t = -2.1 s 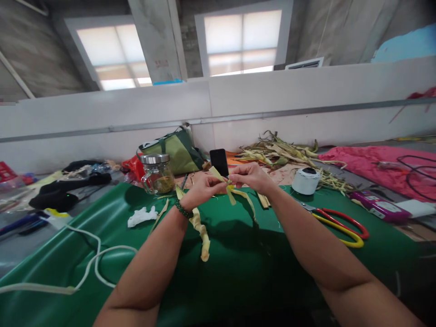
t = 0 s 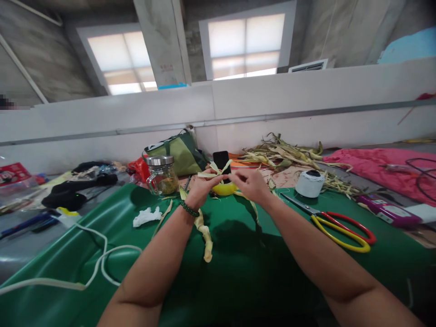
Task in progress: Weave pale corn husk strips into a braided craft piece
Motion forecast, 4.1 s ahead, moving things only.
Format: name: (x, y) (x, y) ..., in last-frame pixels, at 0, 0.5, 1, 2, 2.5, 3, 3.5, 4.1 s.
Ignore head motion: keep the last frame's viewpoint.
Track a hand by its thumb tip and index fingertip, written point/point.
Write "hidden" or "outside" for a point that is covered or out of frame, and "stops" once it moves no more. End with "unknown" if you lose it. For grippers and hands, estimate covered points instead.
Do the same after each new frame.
pale corn husk braid: (221, 176) (219, 176) (220, 176) (228, 182) (229, 180) (228, 180) (229, 177) (228, 181)
left hand: (228, 176)/(222, 176) (227, 174)/(222, 173) (228, 175)/(225, 175) (228, 179)/(225, 188) (227, 176)/(222, 188) (228, 174)/(232, 180) (230, 174)/(227, 178) (231, 187)/(230, 194)
right hand: (229, 174)/(235, 184) (224, 186)/(228, 196) (222, 184)/(227, 195) (228, 184)/(230, 181) (232, 183)/(234, 180) (232, 187)/(229, 184) (232, 176)/(229, 177) (229, 186)/(230, 183)

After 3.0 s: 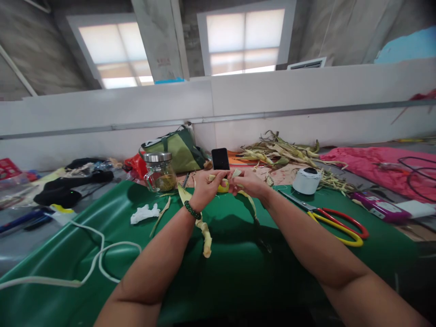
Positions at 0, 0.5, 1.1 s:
left hand: (228, 171)/(231, 177) (230, 171)/(227, 175) (231, 184)/(230, 191)
right hand: (231, 184)/(228, 181) (232, 173)/(229, 174) (228, 183)/(230, 180)

